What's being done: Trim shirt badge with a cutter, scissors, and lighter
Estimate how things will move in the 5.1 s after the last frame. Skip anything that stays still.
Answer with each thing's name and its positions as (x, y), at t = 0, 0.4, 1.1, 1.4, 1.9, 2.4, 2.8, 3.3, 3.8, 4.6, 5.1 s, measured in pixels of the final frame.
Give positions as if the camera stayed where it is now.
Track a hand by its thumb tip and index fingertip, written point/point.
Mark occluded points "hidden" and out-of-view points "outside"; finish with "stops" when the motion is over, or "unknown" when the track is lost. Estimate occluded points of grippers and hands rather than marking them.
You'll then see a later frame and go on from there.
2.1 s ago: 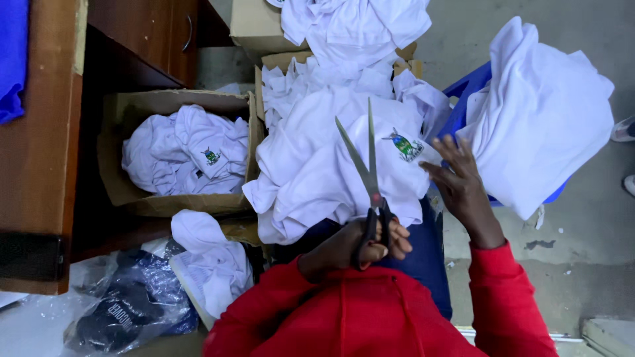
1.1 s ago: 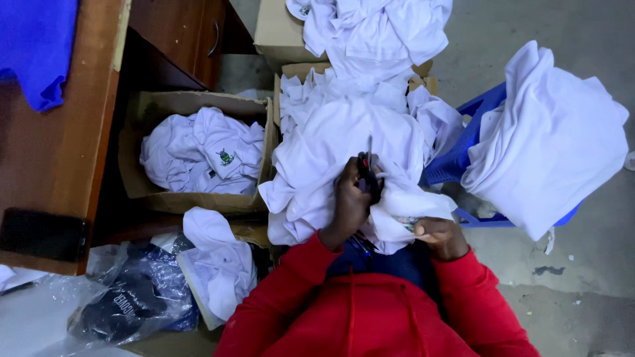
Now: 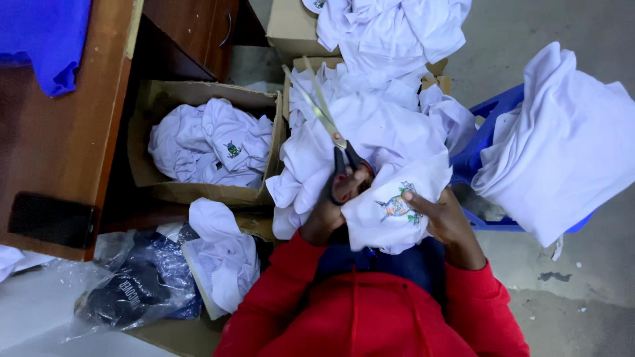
black-handled scissors: (337, 140) (329, 147) (315, 139) (361, 125) (342, 129) (334, 255) (363, 216) (363, 200) (358, 204) (350, 230) (352, 226)
white shirt with badge: (362, 164) (358, 162) (358, 162) (362, 166) (367, 168) (347, 165) (348, 165) (342, 166) stops
white badge backing sheet: (395, 206) (396, 194) (396, 178) (413, 170) (424, 158) (419, 136) (411, 151) (398, 174) (403, 172) (417, 175) (401, 185)
left hand: (368, 183)/(376, 167) (361, 191)/(354, 164) (376, 179)/(362, 159) (385, 168)/(376, 143) (378, 161)/(356, 149) (324, 282)/(314, 283) (358, 253)/(356, 244) (362, 232)/(355, 234) (347, 235)/(339, 236) (327, 259)/(326, 247) (345, 259)/(334, 245)
right hand: (403, 198)/(399, 177) (425, 186)/(456, 150) (390, 211)/(396, 203) (431, 192)/(420, 200) (431, 180)/(425, 166) (419, 160)/(420, 145) (396, 179)/(395, 161) (379, 198)/(372, 197) (405, 185)/(402, 177) (404, 189)/(406, 180) (384, 206)/(393, 209)

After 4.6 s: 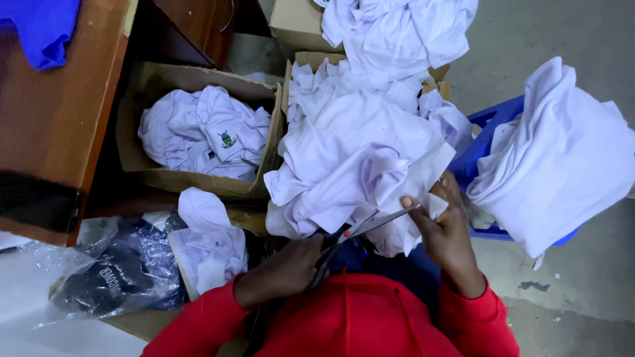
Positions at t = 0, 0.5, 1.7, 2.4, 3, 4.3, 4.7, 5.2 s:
black-handled scissors: (347, 233) (350, 229) (340, 242) (358, 237) (361, 231) (337, 242) (346, 241) (350, 242)
white badge backing sheet: (422, 183) (406, 192) (496, 204) (441, 204) (416, 220) (431, 229) (403, 241) (382, 257)
left hand: (322, 261)/(322, 249) (341, 262)/(330, 248) (300, 260)/(305, 247) (343, 269)/(332, 254) (347, 269)/(339, 258) (313, 268)/(308, 257) (314, 268)/(314, 262) (324, 271)/(320, 269)
right hand: (408, 197)/(410, 188) (387, 212)/(395, 216) (454, 222)/(463, 227) (401, 236)/(415, 253) (387, 241)/(410, 261) (421, 224)/(432, 232) (395, 233)/(395, 231) (371, 251)/(401, 261)

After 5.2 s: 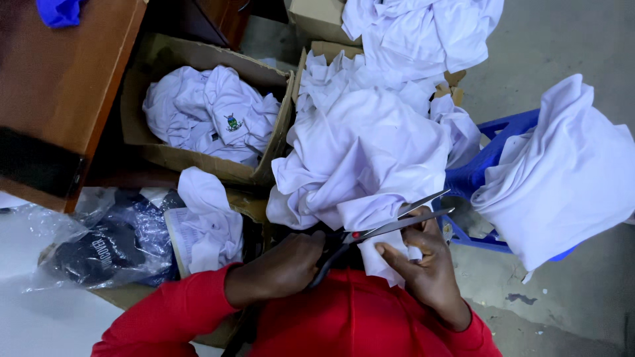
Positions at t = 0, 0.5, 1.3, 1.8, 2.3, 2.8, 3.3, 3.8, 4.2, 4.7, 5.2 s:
black-handled scissors: (355, 236) (300, 114) (337, 209) (343, 185) (324, 216) (352, 263) (364, 259) stops
white shirt with badge: (359, 161) (374, 181) (351, 220) (356, 224) (351, 212) stops
white shirt with badge: (456, 127) (456, 127) (449, 171) (478, 128) (448, 135) (416, 152) (408, 150) (405, 151) (417, 160) (389, 146) (396, 156)
white badge backing sheet: (387, 254) (463, 201) hidden hidden hidden hidden hidden hidden hidden hidden hidden
small thread cutter: hidden (356, 246) (356, 246) (356, 246) (356, 246) (356, 246) (348, 234) (340, 220) (332, 207) (257, 150) (295, 171)
left hand: (325, 263)/(321, 260) (348, 169)/(349, 158) (363, 255)/(366, 251) (359, 211)/(362, 208) (300, 246)/(304, 217) (336, 256)/(334, 254) (364, 237)/(362, 236) (360, 241)/(363, 239) (342, 221)/(346, 189) (287, 133)/(286, 137) (301, 164)/(303, 139)
right hand: (376, 247)/(406, 260) (469, 182)/(460, 179) (414, 133)/(452, 126) (527, 135)/(529, 136) (516, 152)/(526, 128) (377, 165)/(362, 146) (415, 199)/(404, 176) (414, 205)/(404, 186) (415, 220)/(410, 204) (447, 215)/(467, 172) (363, 236)/(366, 224)

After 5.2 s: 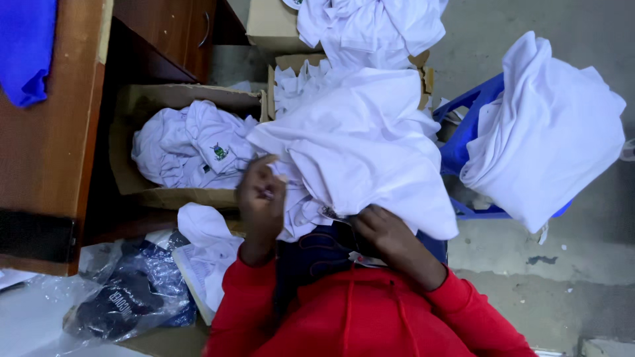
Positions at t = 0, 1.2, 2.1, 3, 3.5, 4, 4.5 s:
white shirt with badge: (362, 154) (343, 87) (383, 142) (395, 151) (394, 148) stops
small thread cutter: (268, 190) (214, 138) hidden hidden (381, 194) (380, 193) (379, 189)
left hand: (275, 182)/(271, 158) (245, 117)/(254, 106) (305, 143)/(302, 149) (349, 183)/(335, 179) (384, 214)/(378, 190) (383, 213)/(395, 194) (377, 206)/(376, 183)
right hand: (353, 237)/(353, 224) (429, 166)/(434, 160) (450, 155)/(447, 170) (411, 195)/(402, 173) (418, 185)/(425, 158) (420, 173)/(423, 155) (408, 181)/(412, 160)

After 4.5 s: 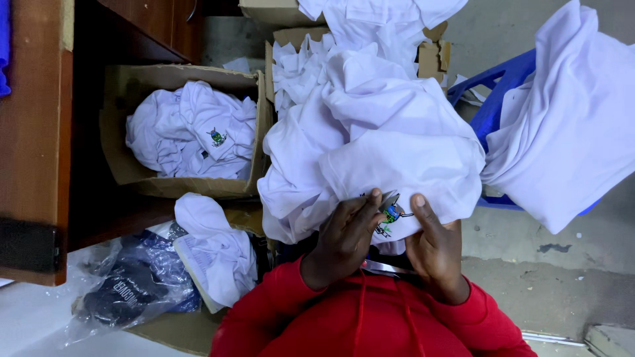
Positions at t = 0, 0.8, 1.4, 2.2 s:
small thread cutter: (385, 203) (381, 212) (378, 216) (385, 220)
left hand: (383, 217)/(381, 193) (380, 227)/(384, 203) (360, 222)/(384, 209) (379, 239)/(388, 217)
right hand: (420, 191)/(425, 166) (433, 180)/(429, 164) (426, 181)/(417, 177) (432, 179)/(426, 171)

